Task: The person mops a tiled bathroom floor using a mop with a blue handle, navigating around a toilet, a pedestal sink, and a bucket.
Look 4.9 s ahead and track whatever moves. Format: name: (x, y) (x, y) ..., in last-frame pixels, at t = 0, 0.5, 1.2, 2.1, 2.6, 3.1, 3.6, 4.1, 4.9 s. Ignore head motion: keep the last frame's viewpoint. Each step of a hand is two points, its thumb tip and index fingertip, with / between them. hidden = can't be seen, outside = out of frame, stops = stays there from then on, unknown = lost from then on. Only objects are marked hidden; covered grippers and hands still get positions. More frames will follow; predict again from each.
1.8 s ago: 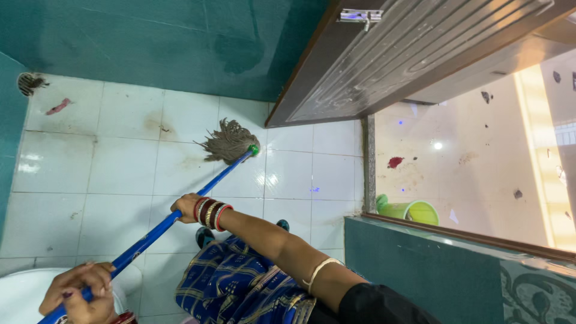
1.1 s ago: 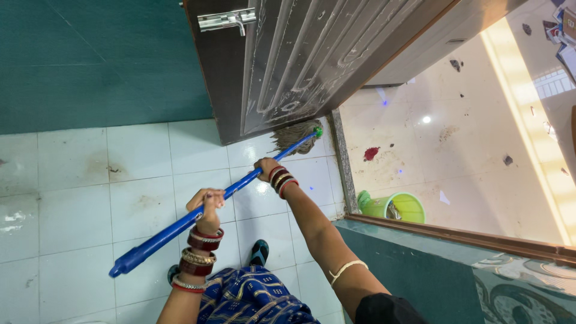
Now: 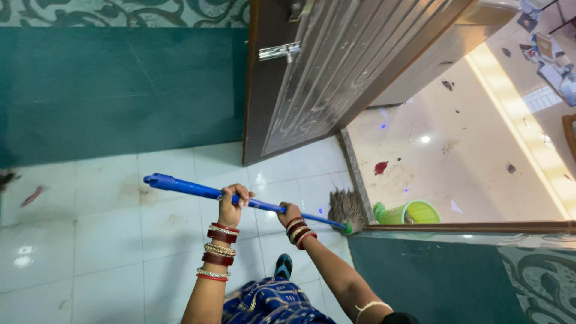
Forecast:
string mop with blue handle: (275, 209) (132, 244) outside (201, 271) outside outside outside outside outside
left hand: (228, 186)/(246, 195) (44, 264)/(51, 259) outside (158, 281)/(170, 273) outside outside outside outside outside
right hand: (275, 205)/(278, 208) (142, 231)/(153, 234) outside (209, 263)/(208, 260) outside outside outside outside outside

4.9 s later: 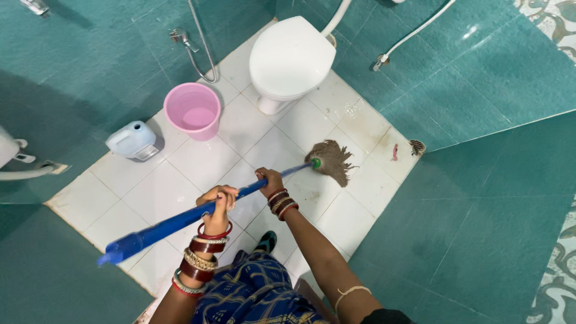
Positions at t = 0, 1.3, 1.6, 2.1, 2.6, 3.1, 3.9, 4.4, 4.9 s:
string mop with blue handle: (257, 184) (234, 253) (302, 228) (297, 221) (170, 267) (144, 261) (194, 113) (184, 139) (173, 200)
left hand: (222, 190)/(236, 193) (168, 269)/(184, 266) (270, 224)/(277, 225) (264, 217)/(274, 219) outside/(108, 315) outside (183, 129)/(187, 124) (158, 173)/(169, 169) (135, 255)/(144, 245)
right hand: (257, 173)/(257, 173) (235, 249)/(232, 246) (302, 227)/(300, 224) (298, 217)/(290, 212) (180, 254)/(170, 252) (143, 283)/(140, 283) (196, 125)/(191, 116) (180, 176)/(182, 170) (167, 243)/(174, 234)

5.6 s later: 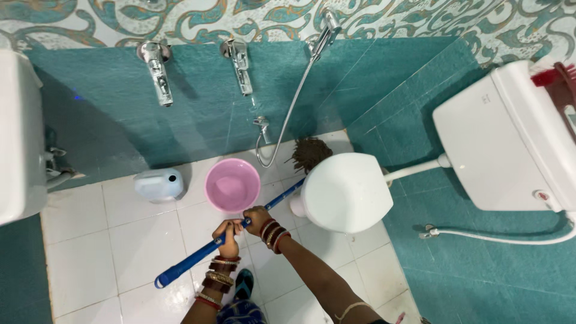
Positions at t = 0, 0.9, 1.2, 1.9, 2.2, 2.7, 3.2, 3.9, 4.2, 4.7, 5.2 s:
string mop with blue handle: (247, 221) (223, 248) (190, 308) outside (298, 300) (336, 279) (289, 309) (217, 321) (283, 315) outside outside
left hand: (232, 223)/(240, 222) (178, 298)/(187, 295) outside outside (275, 317)/(283, 318) (328, 289)/(332, 292) outside outside (224, 319)/(232, 320) outside outside
right hand: (245, 222)/(246, 220) (191, 273)/(207, 265) (151, 315)/(175, 315) outside (287, 287)/(297, 292) (325, 266)/(329, 271) (247, 293)/(252, 298) (173, 313)/(178, 314) (247, 304)/(251, 302) outside (318, 322)/(316, 319)

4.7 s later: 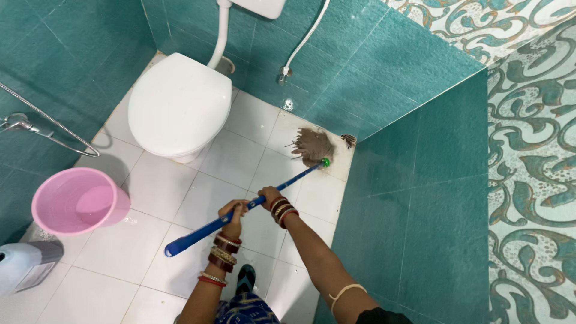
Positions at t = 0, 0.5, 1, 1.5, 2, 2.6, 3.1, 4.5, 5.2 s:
string mop with blue handle: (258, 201) (218, 235) (159, 299) (211, 291) (293, 242) (275, 254) (151, 313) (264, 200) (258, 206)
small pink wrapper scrap: (324, 157) (324, 157) (324, 157) (324, 157) (361, 172) (338, 148) stops
left hand: (241, 202)/(248, 202) (189, 257)/(200, 256) outside (173, 307)/(187, 302) (279, 247)/(285, 249) (261, 271)/(266, 270) outside (244, 204)/(252, 207) (245, 216)/(253, 217)
right hand: (256, 199)/(261, 199) (213, 226)/(210, 225) (128, 307)/(125, 306) (210, 282)/(202, 278) (286, 233)/(283, 231) (268, 242)/(266, 240) (148, 292)/(145, 289) (263, 199)/(259, 197) (258, 204)/(250, 197)

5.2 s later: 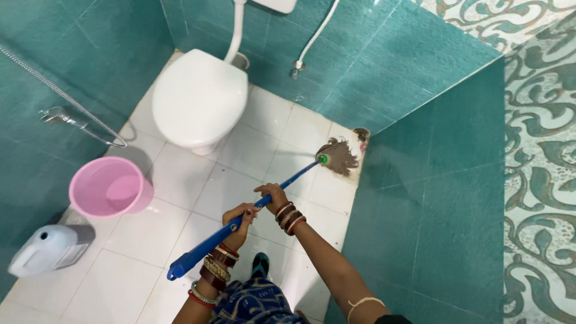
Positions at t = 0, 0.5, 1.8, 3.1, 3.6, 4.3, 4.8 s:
string mop with blue handle: (265, 200) (124, 279) (253, 259) outside outside (246, 265) (245, 258)
left hand: (251, 208)/(259, 210) (69, 322)/(91, 314) (220, 264)/(229, 260) outside outside (226, 281)/(231, 273) (226, 275)/(234, 267)
right hand: (265, 198)/(257, 192) (143, 264)/(124, 266) (254, 254)/(247, 253) outside outside (242, 257)/(245, 255) (241, 245)/(243, 245)

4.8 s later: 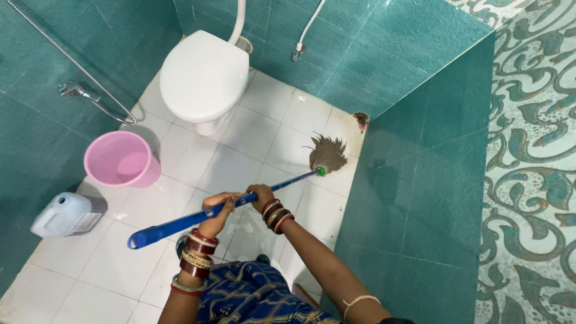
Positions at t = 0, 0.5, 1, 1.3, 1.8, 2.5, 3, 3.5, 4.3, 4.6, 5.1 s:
string mop with blue handle: (250, 197) (156, 182) (203, 179) (227, 187) (323, 226) (402, 244) (414, 274) (400, 295) (387, 211) (377, 194) (324, 180)
brown panelled door: (306, 298) (306, 298) (306, 298) (306, 298) (306, 298) (306, 298) outside outside outside outside outside
left hand: (234, 199)/(241, 195) (118, 160)/(132, 156) (172, 157)/(179, 165) (212, 175)/(215, 182) (346, 242)/(344, 243) (414, 257)/(411, 258) (428, 291)/(428, 290) (408, 313)/(407, 310) (402, 220)/(403, 223) (392, 203)/(393, 207) (332, 168)/(331, 174)
right hand: (247, 192)/(248, 193) (157, 184)/(159, 182) (204, 182)/(205, 177) (225, 182)/(227, 182) (312, 213)/(322, 210) (427, 322)/outside outside outside outside outside (313, 180)/(316, 177)

